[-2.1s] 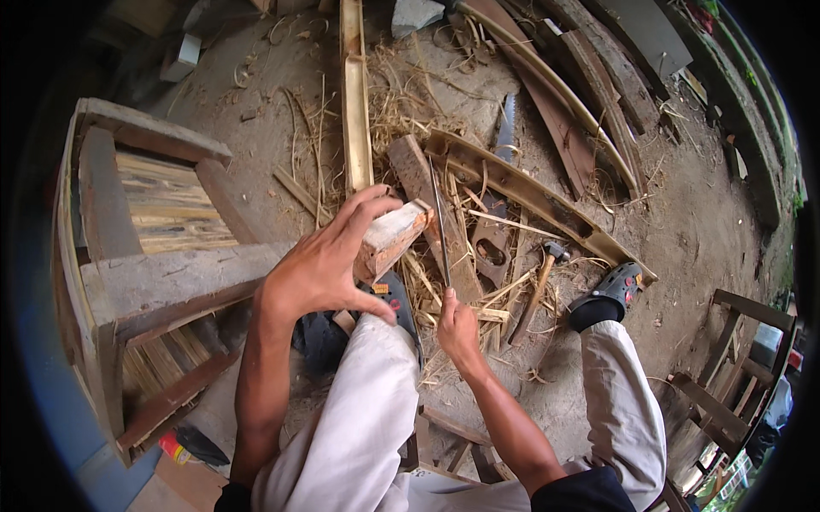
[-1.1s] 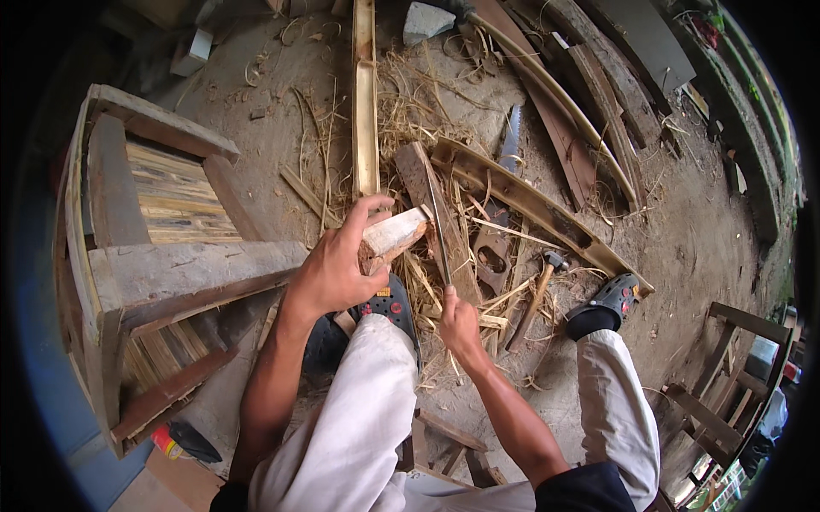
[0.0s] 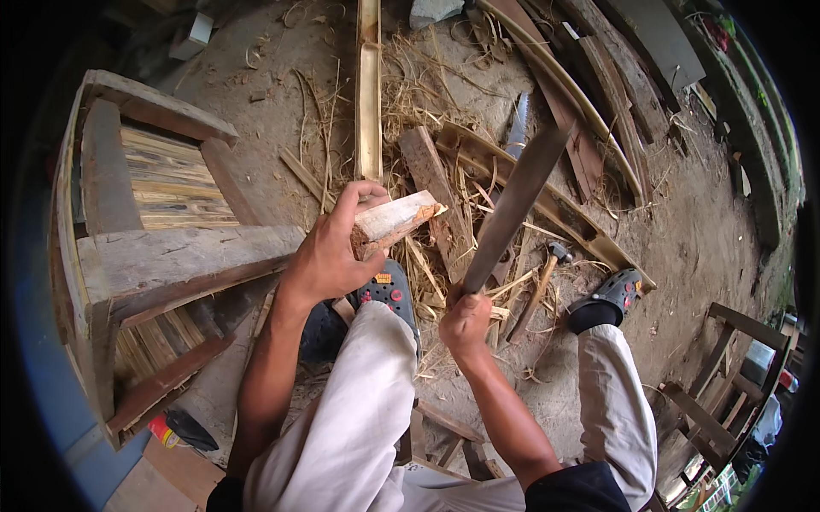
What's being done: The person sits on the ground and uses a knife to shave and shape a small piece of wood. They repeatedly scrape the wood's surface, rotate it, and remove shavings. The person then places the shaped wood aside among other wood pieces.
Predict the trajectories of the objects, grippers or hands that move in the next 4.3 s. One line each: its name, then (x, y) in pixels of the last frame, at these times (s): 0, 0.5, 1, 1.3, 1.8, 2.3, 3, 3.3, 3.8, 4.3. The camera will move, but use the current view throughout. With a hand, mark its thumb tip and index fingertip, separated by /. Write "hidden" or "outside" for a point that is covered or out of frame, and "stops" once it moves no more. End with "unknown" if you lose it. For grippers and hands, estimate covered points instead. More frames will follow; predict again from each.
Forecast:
short weathered wood block: (395, 221) (386, 223) (411, 202) (402, 200) (409, 201) (404, 203) stops
long machete knife: (510, 215) (437, 231) (474, 207) (473, 177) (485, 174) (526, 144) (448, 198) (445, 219) (446, 230) (440, 216)
left hand: (379, 247)/(379, 188) (371, 248)/(369, 195) (398, 224)/(392, 174) (389, 220)/(381, 172) (393, 226)/(386, 177) (392, 224)/(382, 175) (397, 222)/(387, 168) (391, 223)/(385, 171) stops
right hand: (457, 284)/(447, 310) (446, 282)/(441, 307) (480, 269)/(471, 300) (478, 261)/(468, 290) (475, 271)/(464, 297) (484, 270)/(469, 296) (460, 244)/(458, 279) (456, 264)/(451, 292) (457, 279)/(453, 307) (454, 277)/(450, 304)

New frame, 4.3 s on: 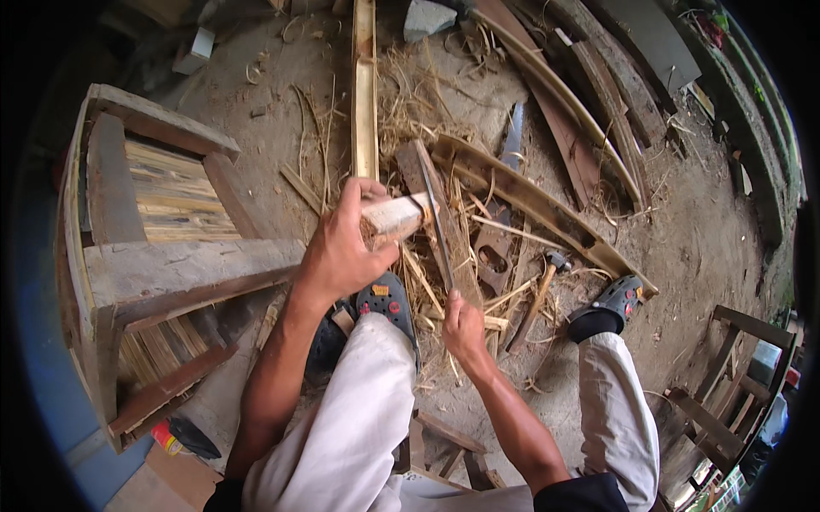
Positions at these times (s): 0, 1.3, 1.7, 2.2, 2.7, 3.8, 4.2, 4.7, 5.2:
short weathered wood block: (396, 219) (398, 216) (396, 216) (391, 218) (387, 221) (378, 225) (386, 238) outside outside
long machete knife: (437, 228) (456, 203) (475, 204) (479, 215) (431, 248) (461, 260) (523, 283) hidden hidden
left hand: (387, 237)/(379, 190) (392, 234)/(380, 189) (385, 233)/(376, 189) (378, 238)/(369, 195) (381, 238)/(370, 196) (354, 249)/(354, 203) (346, 278)/(344, 201) (172, 476)/(91, 411) unknown
right hand: (451, 288)/(448, 315) (463, 286)/(454, 313) (472, 280)/(462, 309) (451, 301)/(445, 316) (449, 298)/(448, 316) (475, 306)/(466, 319) (528, 316)/(522, 330) unknown

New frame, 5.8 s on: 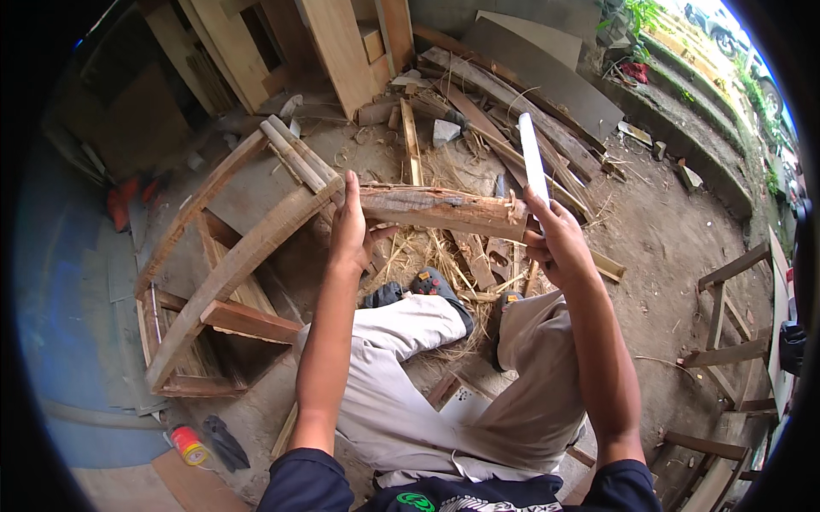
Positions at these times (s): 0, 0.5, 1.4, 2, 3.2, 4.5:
short weathered wood block: (438, 210) (446, 212) (426, 228) (390, 215) (353, 250) (322, 306)
long machete knife: (533, 164) (508, 168) (459, 181) (458, 156) (455, 155) (411, 275)
left hand: (353, 174)/(381, 189) (360, 200)/(380, 232) (327, 225)/(370, 266) (305, 244)/(318, 216) (304, 272)/(318, 222) (299, 274)/(308, 253)
right hand: (531, 190)/(526, 203) (528, 174)/(511, 202) (504, 201)/(492, 203) (499, 179)/(493, 189) (483, 192)/(483, 195) (477, 268)/(484, 266)

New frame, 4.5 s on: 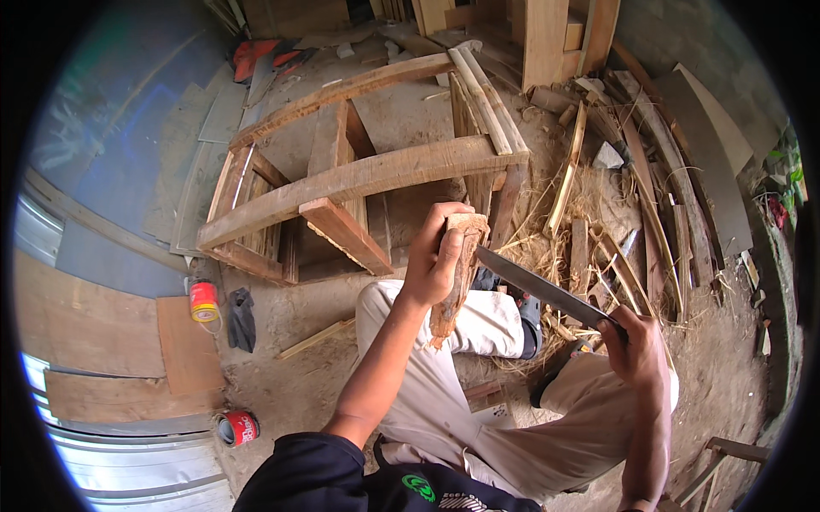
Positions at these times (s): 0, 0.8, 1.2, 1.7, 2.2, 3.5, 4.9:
short weathered wood block: (455, 275) (461, 286) (448, 290) (479, 282) (494, 302) (520, 272) (478, 276)
long machete knife: (545, 291) (544, 298) (543, 320) (563, 276) (588, 226) (597, 233) (603, 220)
left hand: (455, 232)/(466, 211) (425, 218)/(486, 247) (431, 260)/(473, 283) (438, 234)/(497, 238) (437, 222)/(476, 241) (419, 226)/(457, 213) (373, 235)/(376, 245)
right hand: (605, 323)/(610, 325) (602, 329)/(607, 327) (601, 342)/(604, 336) (614, 311)/(620, 324) (602, 299)/(601, 313) (616, 279)/(597, 291) (613, 282)/(608, 291)

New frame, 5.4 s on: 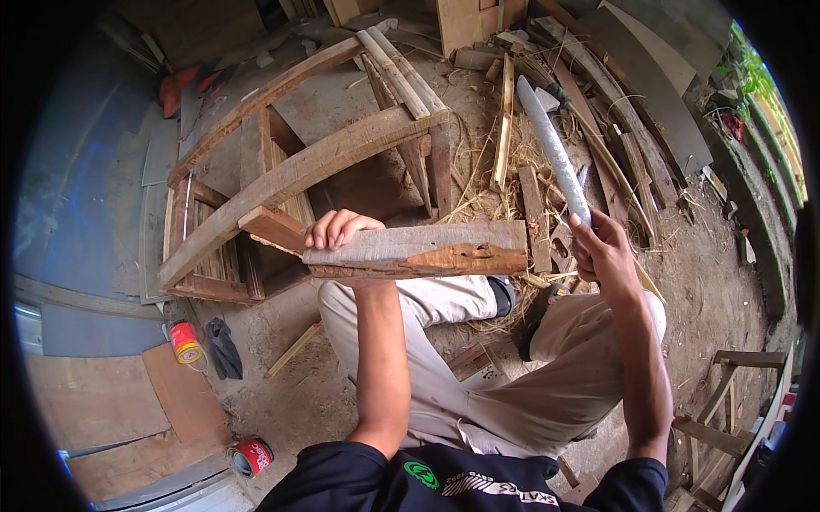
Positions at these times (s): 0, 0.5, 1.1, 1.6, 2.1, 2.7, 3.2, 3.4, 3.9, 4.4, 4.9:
short weathered wood block: (416, 250) (427, 247) (468, 234) (519, 198) (529, 214) (537, 218) (526, 211) stops
long machete knife: (555, 154) (513, 167) (567, 149) (659, 140) (537, 219) (530, 238) (531, 185) (541, 211) (540, 198) (540, 209) (539, 227)
left hand: (302, 232)/(307, 245) (303, 228)/(318, 243) (324, 218)/(348, 235) (465, 156)/(481, 175) (497, 180)/(506, 198) (536, 192)/(517, 205) (505, 166)/(507, 203) (514, 166)/(516, 201) (510, 171)/(516, 204) stops
right hand: (574, 214)/(572, 227) (537, 236)/(531, 241) (566, 230)/(571, 228) (646, 215)/(637, 222) (551, 253)/(552, 262) (540, 268)/(545, 264) (549, 239)/(553, 238) (546, 247)/(551, 249) (549, 240)/(550, 242) (548, 239)/(549, 249) (547, 252)/(550, 261)

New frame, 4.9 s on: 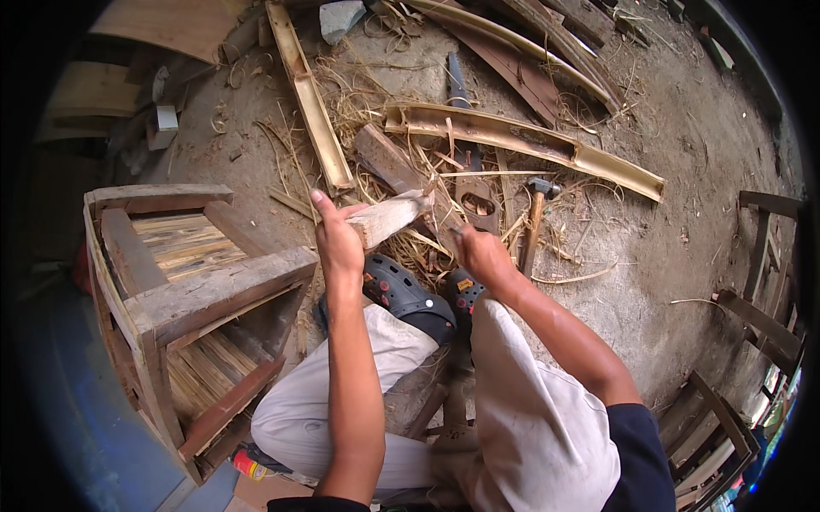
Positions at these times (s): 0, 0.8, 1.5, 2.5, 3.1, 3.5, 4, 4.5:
long machete knife: (429, 202) (415, 200) (425, 199) (418, 194) (404, 203) (400, 192) stops
left hand: (312, 194)/(367, 208) (343, 213)/(378, 222) (329, 199)/(366, 209) (328, 207)/(358, 211) (318, 198)/(361, 212) stops
right hand: (460, 231)/(471, 238) (455, 241)/(465, 246) (463, 240)/(474, 242) (469, 234)/(481, 241) (445, 242)/(449, 246) (444, 240)/(453, 244) (447, 234)/(458, 239) (448, 231)/(460, 238)

